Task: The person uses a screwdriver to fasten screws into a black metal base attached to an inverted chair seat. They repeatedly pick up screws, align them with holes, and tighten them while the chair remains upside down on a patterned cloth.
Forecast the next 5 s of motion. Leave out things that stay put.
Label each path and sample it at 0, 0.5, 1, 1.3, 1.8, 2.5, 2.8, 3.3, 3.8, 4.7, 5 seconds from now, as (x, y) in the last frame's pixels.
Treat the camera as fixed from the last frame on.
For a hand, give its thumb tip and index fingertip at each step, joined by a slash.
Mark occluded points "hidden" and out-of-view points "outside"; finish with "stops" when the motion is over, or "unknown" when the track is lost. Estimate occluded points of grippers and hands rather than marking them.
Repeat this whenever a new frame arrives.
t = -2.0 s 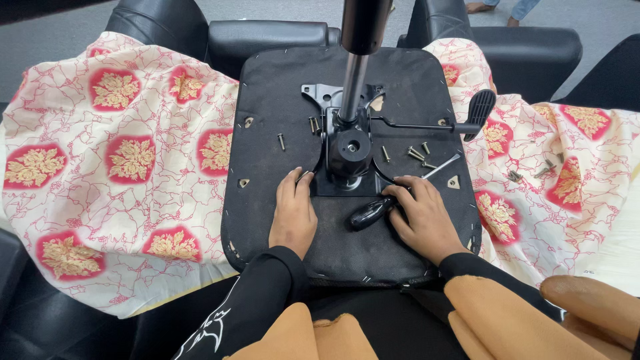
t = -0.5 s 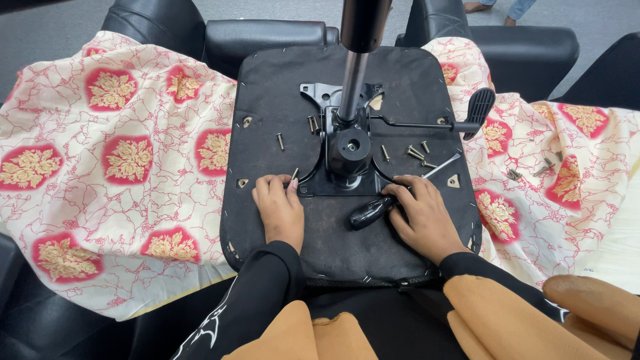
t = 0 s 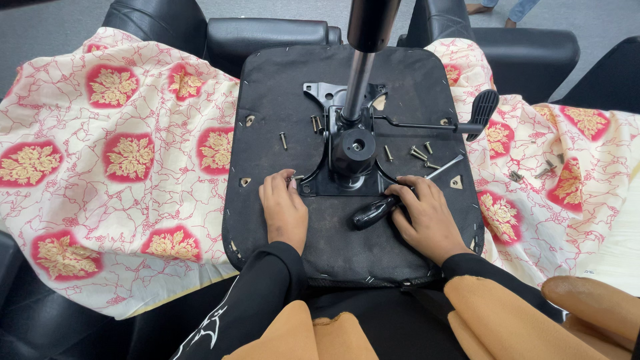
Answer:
metal screw: (297, 179) (294, 182) (296, 181) (300, 181) (300, 181) (300, 181) (301, 183) (273, 149) (251, 116) (249, 111) (249, 110)
left hand: (294, 183)/(291, 174) (294, 184)/(299, 170) (297, 182)/(300, 171) (302, 182)/(304, 174) (299, 180)/(302, 174) (299, 182)/(303, 173) (299, 182)/(305, 175) (275, 149)/(273, 143) (246, 114)/(245, 107) (249, 109)/(254, 104) (255, 109)/(248, 104)

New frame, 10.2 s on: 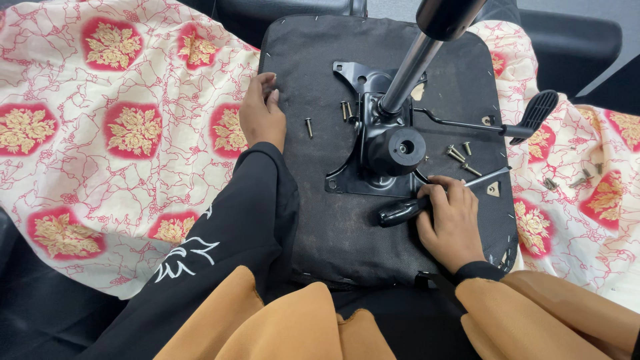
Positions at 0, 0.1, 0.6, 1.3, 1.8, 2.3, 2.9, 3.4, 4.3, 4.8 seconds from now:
left hand: (274, 93)/(271, 76) (274, 94)/(274, 79) (277, 96)/(271, 95) (284, 95)/(266, 86) (282, 93)/(263, 86) (275, 96)/(268, 101) (277, 86)/(269, 89) (273, 94)/(266, 94) (275, 99)/(265, 103) (278, 92)/(264, 88)

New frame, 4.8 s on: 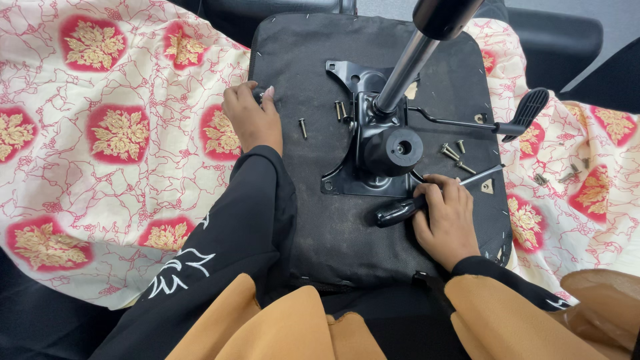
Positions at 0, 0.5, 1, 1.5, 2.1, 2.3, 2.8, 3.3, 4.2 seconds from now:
left hand: (270, 88)/(255, 84) (267, 100)/(265, 92) (267, 94)/(263, 90) (265, 94)/(247, 84) (262, 99)/(259, 99) (265, 95)/(261, 95) (274, 94)/(268, 91) (264, 99)/(259, 99) (271, 91)/(263, 87)

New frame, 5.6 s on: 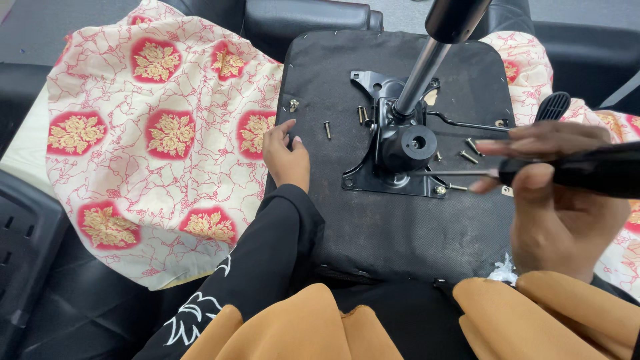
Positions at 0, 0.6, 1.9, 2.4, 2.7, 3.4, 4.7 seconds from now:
black-handled screwdriver: (525, 172) (346, 93) (339, 87) (336, 84) (329, 77) (307, 70) (300, 86)
left hand: (296, 138)/(292, 122) (296, 144)/(301, 134) (297, 146)/(303, 140) (297, 147)/(304, 140) (303, 128)/(295, 116) (304, 88)/(297, 81) (294, 100)/(298, 87)
right hand: (524, 172)/(519, 151) (335, 105)/(348, 88) (325, 82)/(363, 74) (323, 76)/(360, 67) (325, 63)/(352, 68) (312, 68)/(311, 24) (291, 107)/(288, 63)

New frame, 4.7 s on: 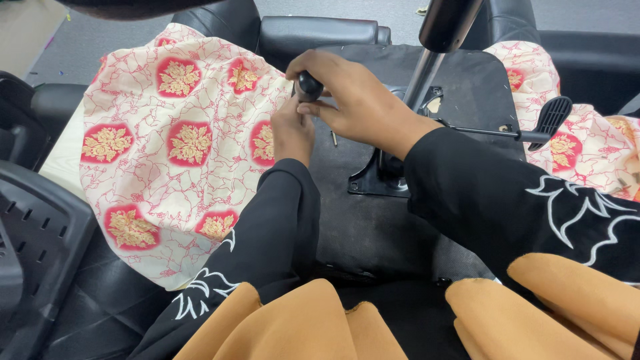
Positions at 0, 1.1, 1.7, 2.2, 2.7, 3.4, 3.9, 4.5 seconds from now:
black-handled screwdriver: (305, 92) (368, 111) stops
left hand: (304, 109)/(307, 97) (314, 109)/(307, 112) (306, 113)/(295, 117) (309, 111)/(301, 113) (312, 108)/(303, 110) (310, 110)/(304, 106) (304, 115)/(302, 112) (311, 109)/(306, 104)
right hand: (297, 112)/(294, 71) (377, 115)/(393, 102) stops

